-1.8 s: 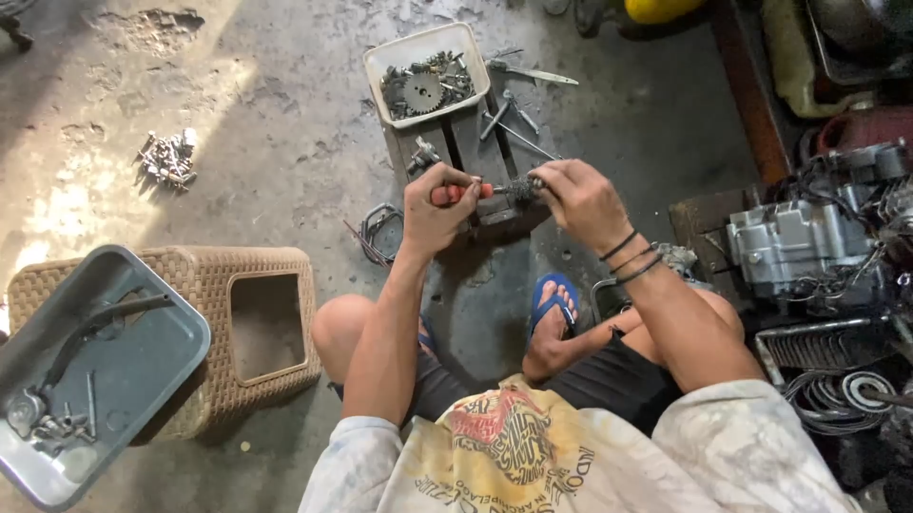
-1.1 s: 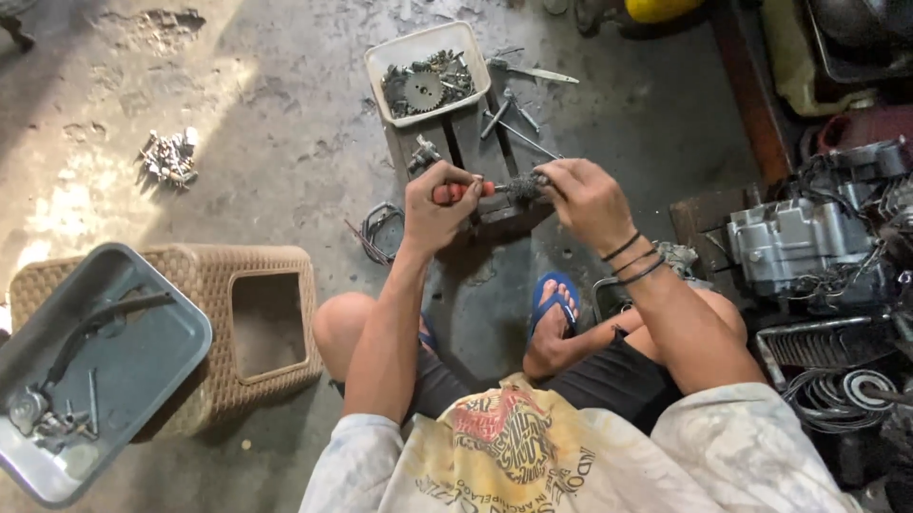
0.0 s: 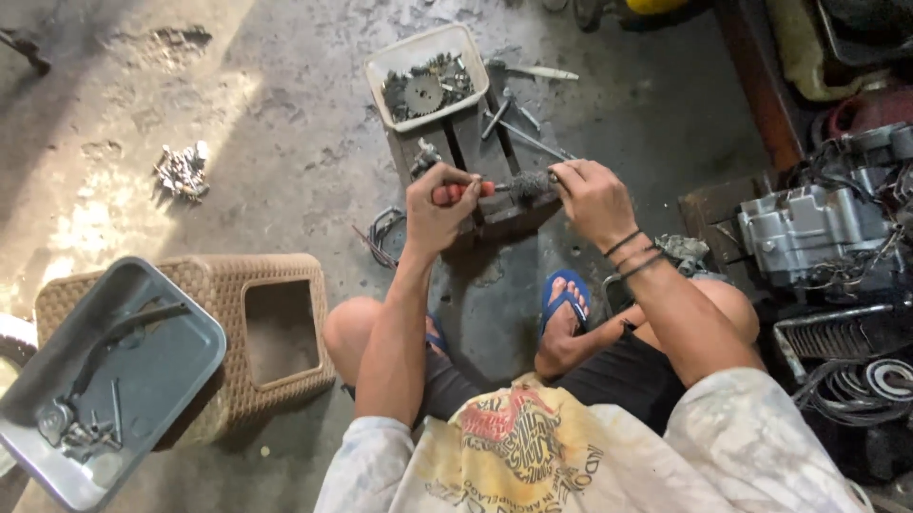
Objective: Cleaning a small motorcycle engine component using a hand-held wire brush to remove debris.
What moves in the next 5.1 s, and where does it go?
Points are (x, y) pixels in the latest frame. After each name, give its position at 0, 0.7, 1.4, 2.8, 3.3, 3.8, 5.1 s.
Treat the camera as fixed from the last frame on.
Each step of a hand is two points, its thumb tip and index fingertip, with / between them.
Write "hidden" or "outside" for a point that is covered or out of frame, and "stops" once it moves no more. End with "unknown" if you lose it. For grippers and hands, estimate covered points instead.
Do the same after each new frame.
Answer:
small metal rocker arm: (555, 178) (592, 180) (594, 209) (538, 191) (547, 184) stops
right hand: (554, 181)/(553, 167) (619, 182)/(619, 160) (619, 202)/(597, 182) (532, 195)/(534, 178) (545, 189)/(544, 176) (554, 194)/(555, 182) (566, 192)/(558, 183)

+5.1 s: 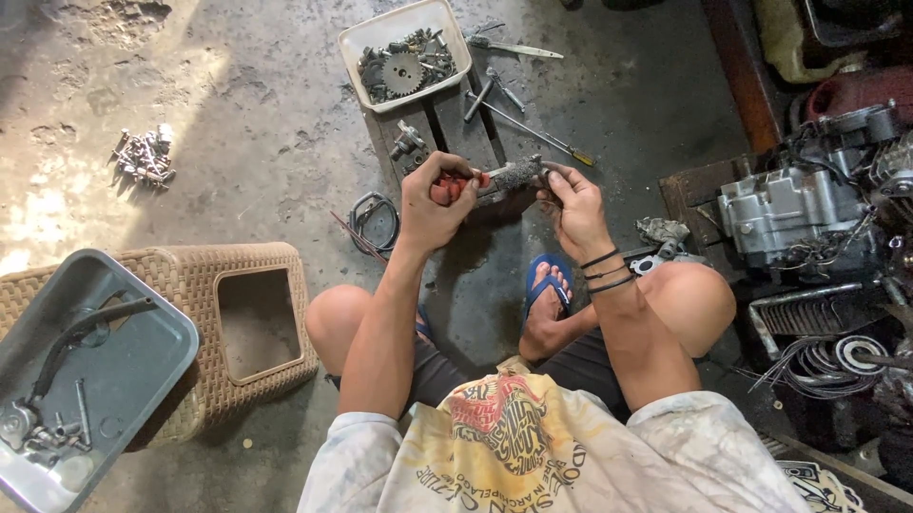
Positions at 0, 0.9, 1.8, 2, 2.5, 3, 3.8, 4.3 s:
red-handled wire brush: (484, 180) (481, 180) (470, 162) (467, 144) (465, 108) (501, 113) (495, 113) (491, 121)
small metal rocker arm: (541, 172) (539, 171) (524, 166) (521, 151) (580, 149) (611, 155) (618, 160) (577, 154)
left hand: (478, 183)/(471, 175) (477, 186)/(470, 176) (458, 153)/(451, 143) (459, 128)/(441, 108) (433, 78)/(419, 66) (484, 76)/(465, 65) (478, 76)/(456, 66) (472, 70)/(455, 83)
right hand: (555, 176)/(547, 166) (540, 183)/(550, 165) (512, 168)/(516, 153) (514, 154)/(513, 139) (578, 161)/(593, 142) (603, 163)/(619, 147) (614, 166)/(632, 149) (569, 166)/(581, 146)

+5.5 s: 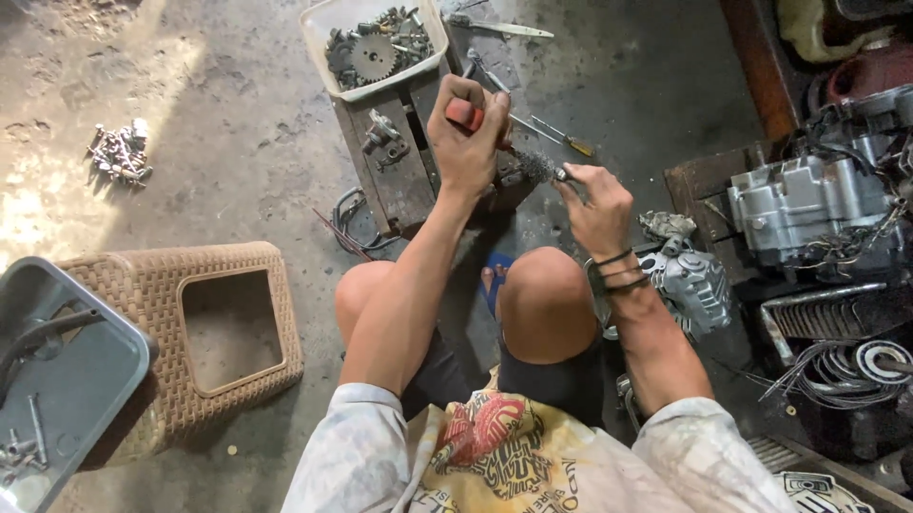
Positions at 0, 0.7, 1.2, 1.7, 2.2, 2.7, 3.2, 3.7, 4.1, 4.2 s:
small metal rocker arm: (564, 177) (563, 179) (555, 169) (566, 172) (546, 170) (559, 164) (558, 170) (542, 165) (559, 174) (560, 170)
left hand: (502, 98)/(482, 108) (493, 102)/(471, 108) (490, 102)/(469, 107) (486, 99)/(464, 104) (486, 96)/(464, 101) (479, 96)/(456, 93) stops
right hand: (554, 184)/(566, 168) (553, 187)/(563, 169) (551, 181)/(563, 163) (559, 183)/(568, 167) (538, 182)/(548, 167) (555, 178)/(565, 164) (552, 178)/(561, 164) (534, 176)/(541, 160) (555, 180)/(556, 163) (555, 180)/(560, 161)

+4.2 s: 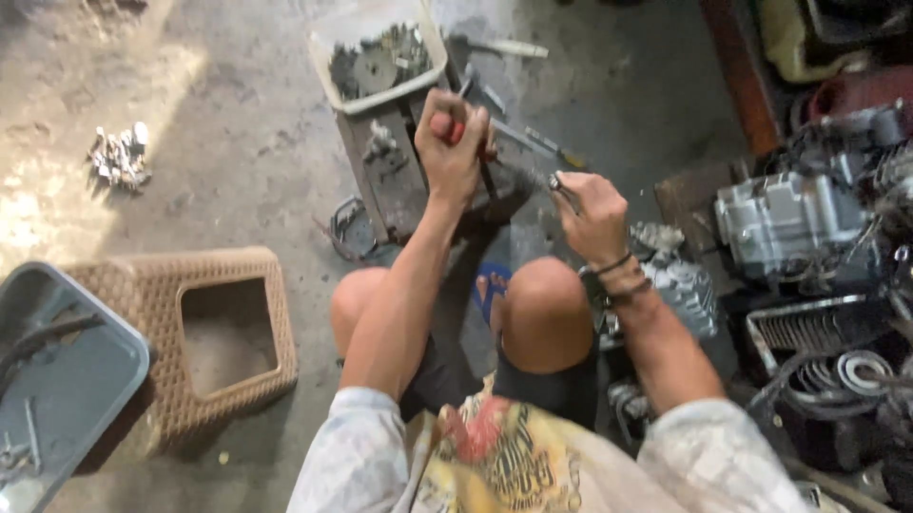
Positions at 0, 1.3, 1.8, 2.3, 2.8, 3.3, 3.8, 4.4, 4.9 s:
red-handled wire brush: (488, 151) (492, 158) (496, 154) (494, 154) (499, 155) (506, 168) stops
small metal rocker arm: (559, 187) (635, 192) (630, 217) (605, 229) (586, 192) (555, 182) (553, 177) (563, 163) (565, 170)
left hand: (482, 116)/(462, 116) (483, 118)/(462, 124) (490, 115)/(467, 121) (487, 114)/(467, 119) (492, 112)/(469, 121) (504, 137)/(483, 147) (506, 145)/(487, 155) (489, 142)/(475, 159) (492, 145)/(479, 162)
right hand: (554, 196)/(559, 178) (657, 202)/(652, 178) (652, 219)/(632, 184) (627, 232)/(606, 204) (600, 183)/(595, 165) (559, 186)/(564, 172) (554, 184)/(561, 173) (555, 169)/(564, 159) (558, 176)/(563, 166)

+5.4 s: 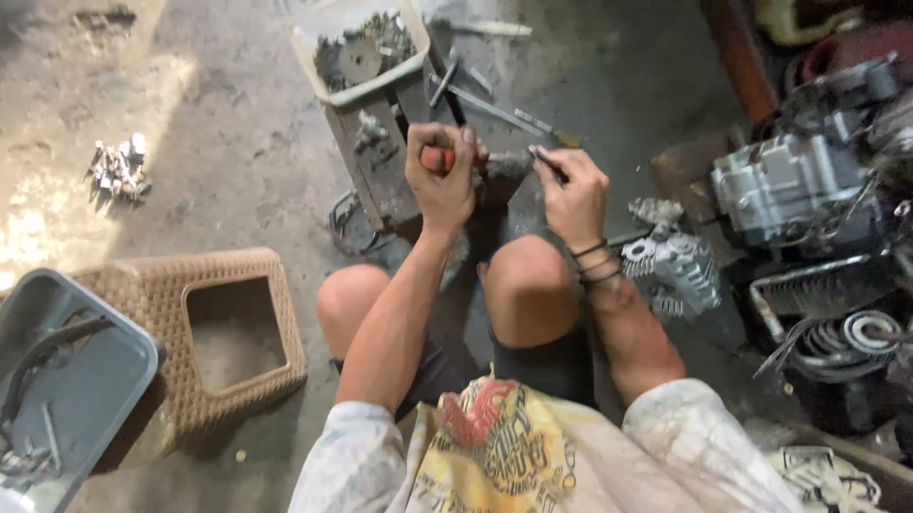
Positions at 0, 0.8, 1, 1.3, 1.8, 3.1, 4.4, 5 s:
small metal rocker arm: (542, 157) (542, 158) (535, 157) (532, 159) (538, 158) (553, 158) (554, 175) (565, 176)
right hand: (536, 161)/(536, 154) (536, 162)/(538, 154) (533, 165)/(535, 158) (528, 165)/(528, 157) (535, 164)/(537, 157) (547, 163)/(549, 158) (548, 177)/(550, 173) (585, 182)/(575, 169)

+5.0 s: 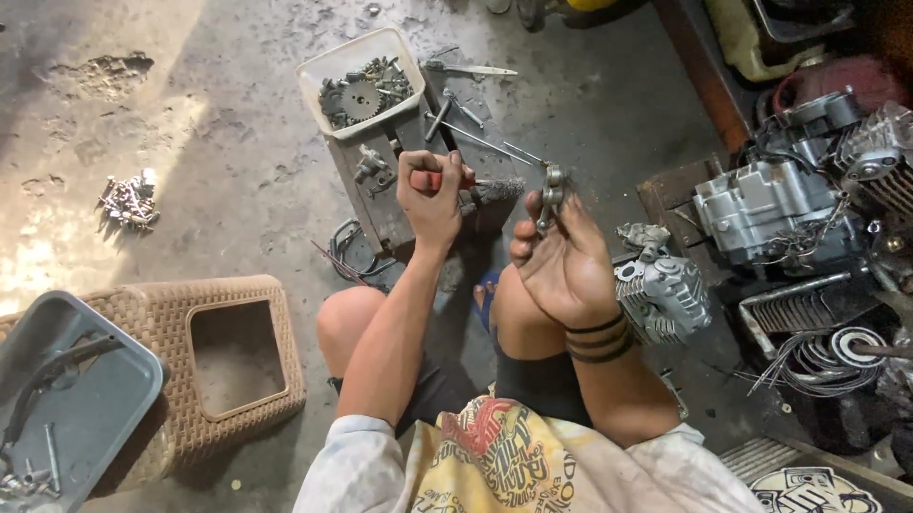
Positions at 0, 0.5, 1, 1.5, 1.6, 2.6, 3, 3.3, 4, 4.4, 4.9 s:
small metal rocker arm: (551, 197) (510, 204) (500, 205) (508, 207) (507, 207) (509, 217) (503, 203) (522, 206) (525, 200) (531, 201) (558, 184)
right hand: (570, 201)/(559, 189) (529, 211)/(517, 194) (523, 210)/(501, 190) (527, 212)/(496, 187) (526, 213)/(494, 186) (530, 211)/(522, 193) (512, 236)/(514, 189) (558, 202)/(518, 191) (561, 211)/(543, 192) (540, 215)/(545, 188) (577, 197)/(582, 170)

